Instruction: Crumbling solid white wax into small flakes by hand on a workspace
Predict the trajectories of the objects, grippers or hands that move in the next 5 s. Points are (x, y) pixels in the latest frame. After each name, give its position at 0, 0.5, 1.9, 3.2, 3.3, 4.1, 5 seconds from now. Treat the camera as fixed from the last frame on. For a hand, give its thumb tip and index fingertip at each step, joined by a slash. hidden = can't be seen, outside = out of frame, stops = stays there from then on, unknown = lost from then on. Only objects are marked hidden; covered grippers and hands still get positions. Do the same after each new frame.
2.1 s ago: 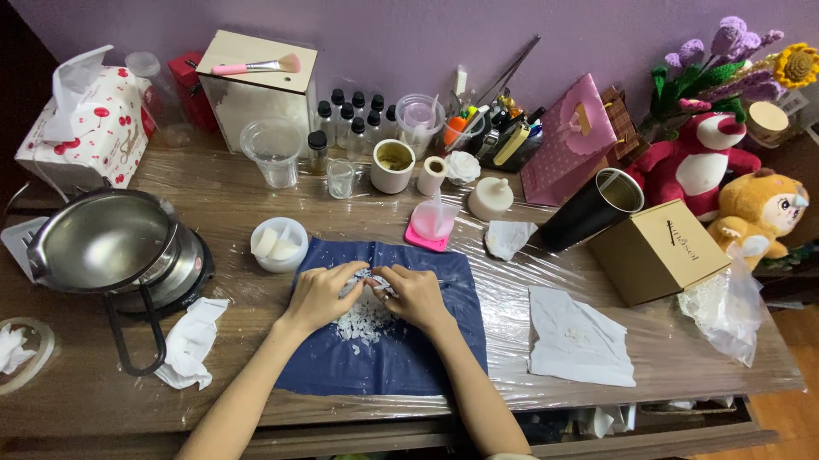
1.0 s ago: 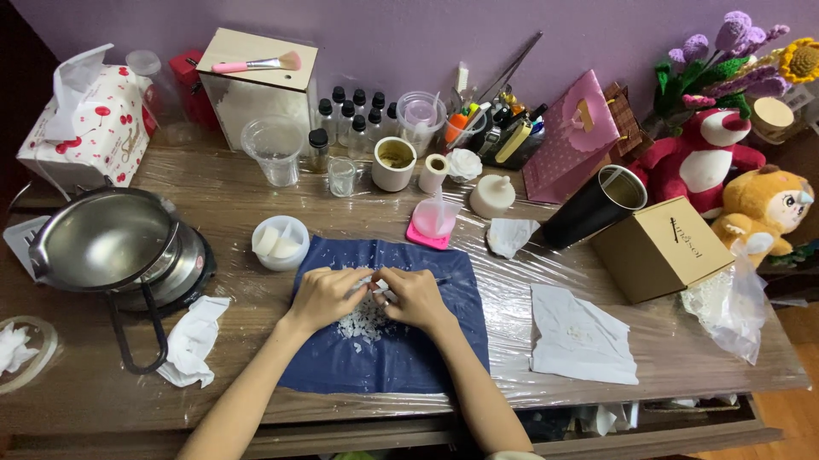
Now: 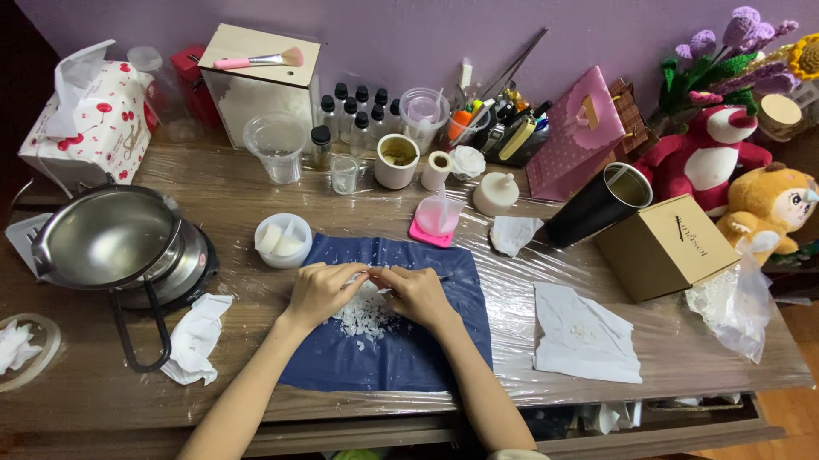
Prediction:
small white wax piece: (369, 276) (379, 283) hidden (345, 269) (349, 267) (364, 289) (362, 278)
left hand: (364, 274)/(367, 272) (363, 281)/(376, 274) (355, 266)/(356, 266) (350, 276)/(358, 252) (347, 276)/(357, 251) (380, 301)/(372, 256) (372, 281)/(376, 251)
right hand: (389, 288)/(374, 278) (388, 295)/(385, 287) (393, 282)/(386, 288) (385, 267)/(379, 266) (385, 267)/(380, 267) (386, 294)/(375, 291) (386, 291)/(374, 283)

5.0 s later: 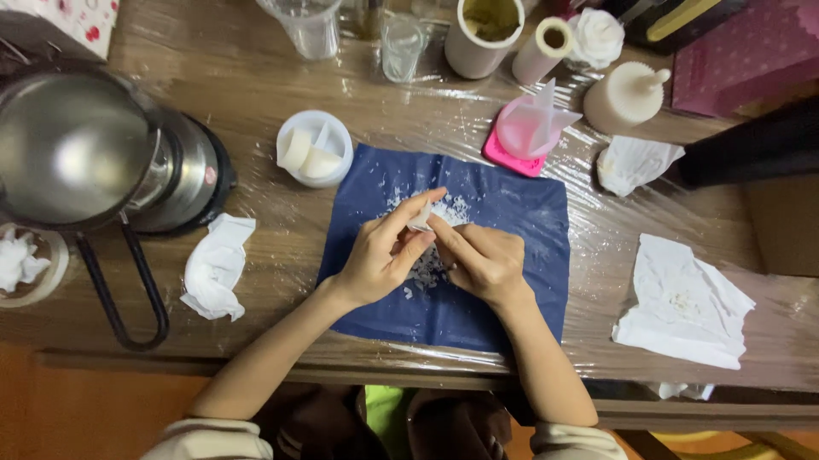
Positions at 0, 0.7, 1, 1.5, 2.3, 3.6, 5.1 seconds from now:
left hand: (434, 231)/(445, 188) (413, 201)/(415, 205) (407, 198)/(396, 206) (402, 197)/(402, 204) (405, 202)/(408, 203) (403, 199)/(406, 206) (431, 251)/(449, 215)
right hand: (449, 237)/(434, 224) (464, 206)/(470, 199) (464, 204)/(477, 207) (463, 198)/(475, 206) (453, 200)/(461, 196) (465, 203)/(472, 218) (444, 238)/(435, 232)

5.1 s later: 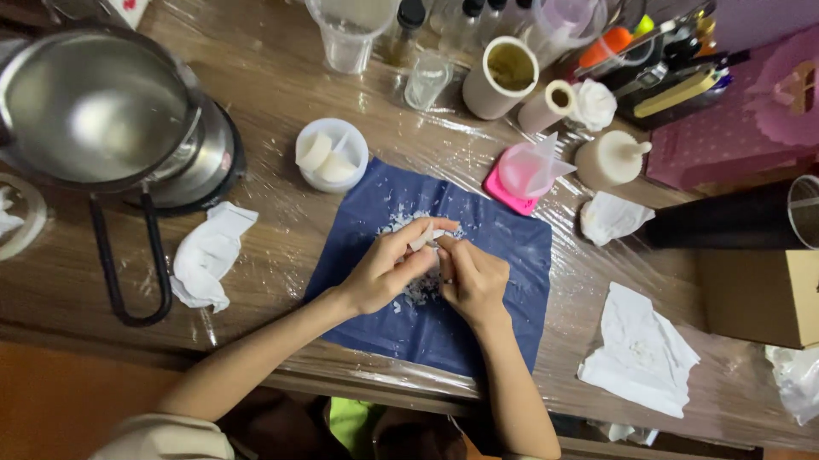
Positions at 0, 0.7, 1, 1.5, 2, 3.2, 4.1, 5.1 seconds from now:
small white wax piece: (429, 238) (436, 252) (440, 252) (434, 254) (429, 250) (433, 251) (426, 239) (429, 251)
left hand: (433, 261)/(454, 230) (452, 258)/(466, 233) (451, 263)/(469, 226) (440, 265)/(446, 255) (442, 256)/(438, 251) (446, 258)/(426, 257) (453, 259)/(425, 260) (449, 265)/(431, 258)
right hand: (444, 251)/(435, 245) (442, 265)/(439, 275) (447, 265)/(450, 283) (442, 263)/(445, 281) (441, 260)/(449, 281) (445, 257)/(446, 275) (459, 250)/(458, 270) (439, 261)/(446, 276)

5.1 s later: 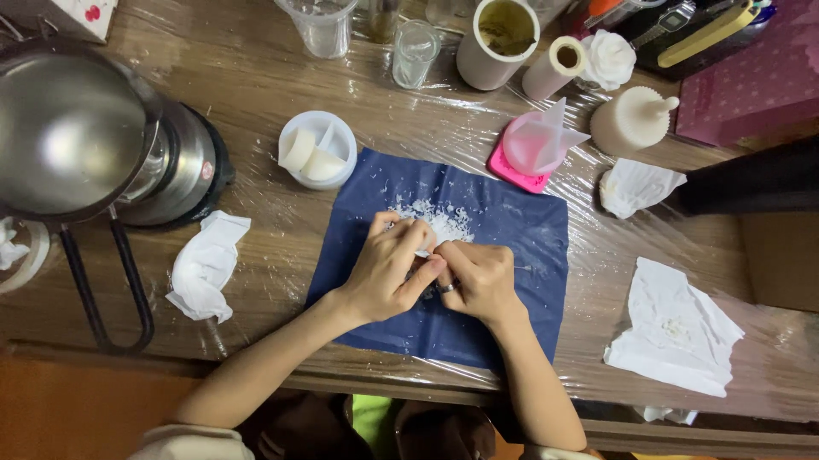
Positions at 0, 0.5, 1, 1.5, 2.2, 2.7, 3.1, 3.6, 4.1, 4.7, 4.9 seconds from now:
thin metal craft knife: hidden (482, 264) (482, 263) (482, 262) hidden hidden (494, 254) (496, 254) hidden hidden hidden
left hand: (446, 264)/(426, 258) (447, 263)/(423, 259) (443, 265)/(423, 259) (445, 261)/(423, 259) (448, 263)/(417, 256) (446, 256)/(411, 264) (437, 254)/(409, 260) (427, 237)/(400, 254) (422, 245)/(408, 249) (425, 259)/(416, 269) (414, 245)/(427, 253)
right hand: (436, 259)/(446, 273) (435, 258)/(446, 272) (435, 256)/(449, 276) (434, 256)/(449, 276) (437, 256)/(448, 273) (445, 248)/(454, 269) (452, 244)/(462, 260) (454, 242)/(460, 255) (445, 250)/(443, 221) (451, 249)/(439, 225) (444, 253)/(440, 229)

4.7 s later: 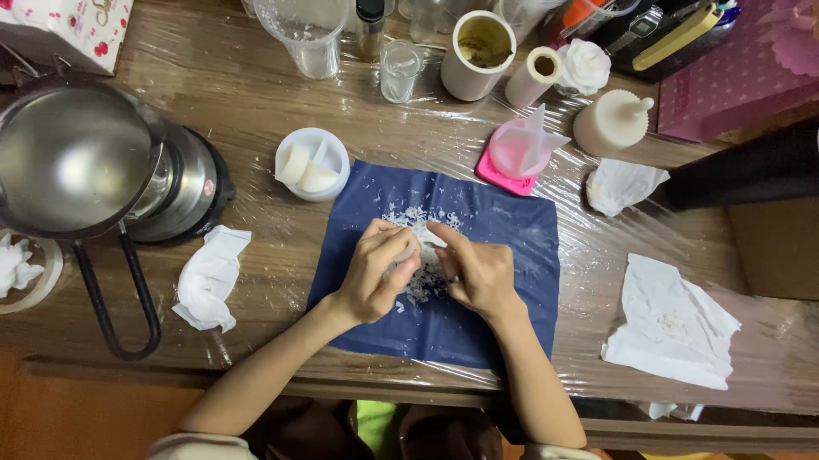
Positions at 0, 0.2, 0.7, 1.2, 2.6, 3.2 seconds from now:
small white wax piece: (409, 253) (426, 243) (430, 246) (429, 254) stops
left hand: (417, 259)/(410, 271) (406, 247)/(420, 255) (425, 254)/(440, 222) (432, 265)/(435, 243) (438, 268)/(435, 251) (435, 263)/(436, 240)
right hand: (444, 251)/(431, 227) (437, 255)/(432, 231) (439, 258)/(428, 222) (438, 260)/(427, 231) (441, 261)/(419, 240) (450, 254)/(430, 231)

